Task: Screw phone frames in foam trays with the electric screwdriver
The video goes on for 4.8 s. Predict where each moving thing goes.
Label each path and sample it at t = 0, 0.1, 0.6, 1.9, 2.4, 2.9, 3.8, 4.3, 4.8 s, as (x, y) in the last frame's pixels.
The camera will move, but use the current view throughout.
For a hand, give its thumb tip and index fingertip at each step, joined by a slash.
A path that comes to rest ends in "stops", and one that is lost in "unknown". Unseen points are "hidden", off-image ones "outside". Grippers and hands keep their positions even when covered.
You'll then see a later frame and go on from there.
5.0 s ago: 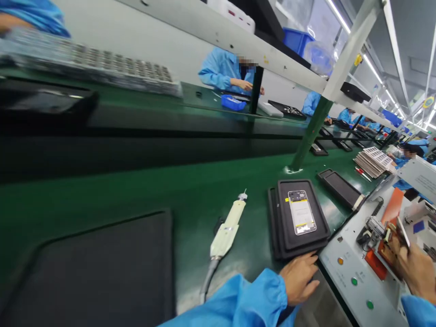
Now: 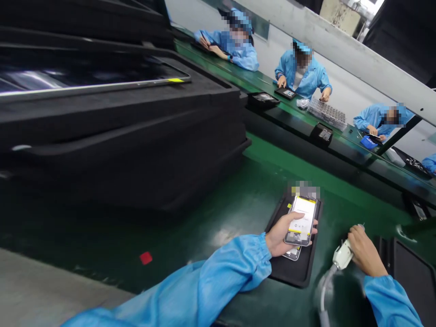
white electric screwdriver: (345, 252) (353, 261) (370, 250) (350, 244) (381, 249) (373, 247) (359, 247) (355, 245) (347, 240)
phone frame with white battery: (301, 218) (301, 219) (302, 220) (300, 221) (299, 219) (302, 224) stops
left hand: (305, 215)/(314, 218) (304, 213)/(313, 218) (301, 207)/(314, 223) (298, 208)/(315, 228) (299, 206)/(313, 220) (301, 210)/(315, 222) (303, 212)/(315, 226) (302, 212)/(315, 231) (301, 212)/(316, 233)
right hand: (351, 244)/(345, 241) (354, 248)/(353, 241) (340, 228)/(350, 223) (321, 227)/(330, 221) (360, 228)/(363, 221) (399, 245)/(359, 224) (336, 229)/(340, 226) (330, 227)/(335, 225) (352, 244)/(331, 219)

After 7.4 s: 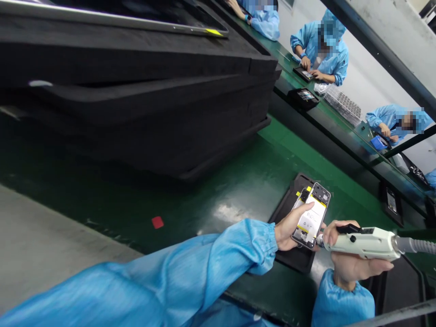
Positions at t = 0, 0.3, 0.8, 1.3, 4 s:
white electric screwdriver: (361, 243) (362, 243) (344, 253) (336, 258) (348, 250)
phone frame with white battery: (312, 216) (312, 216) (306, 208) (339, 206) hidden
black foam tray: (300, 229) (300, 229) (300, 229) (300, 229) (311, 222)
left hand: (313, 201)/(324, 226) (314, 202)/(324, 228) (315, 202)/(318, 207) (344, 211)/(343, 202) (280, 202)/(277, 196)

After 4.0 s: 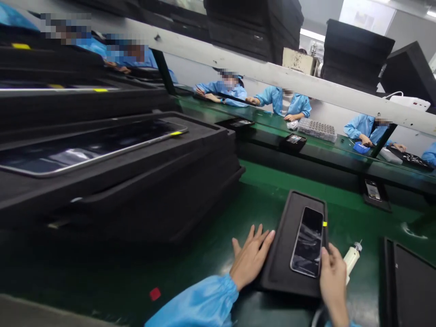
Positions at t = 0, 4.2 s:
phone frame with white battery: (308, 242) (315, 232)
black foam tray: (298, 243) (313, 241)
left hand: (270, 235)/(271, 231) (321, 235)/(313, 218)
right hand: (328, 251)/(327, 247) (399, 323)/(391, 306)

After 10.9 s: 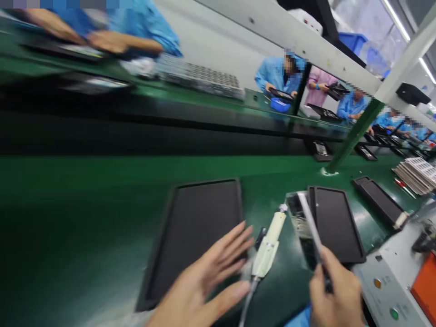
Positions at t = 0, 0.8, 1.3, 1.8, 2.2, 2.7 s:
phone frame with white battery: (306, 232) (207, 226) (203, 230) (195, 239) (188, 248) (199, 236)
right hand: (325, 276)/(321, 256) (259, 257)/(260, 245) (251, 258)/(258, 244) (251, 259)/(258, 244) (246, 261)/(249, 245) (235, 252)/(235, 239)

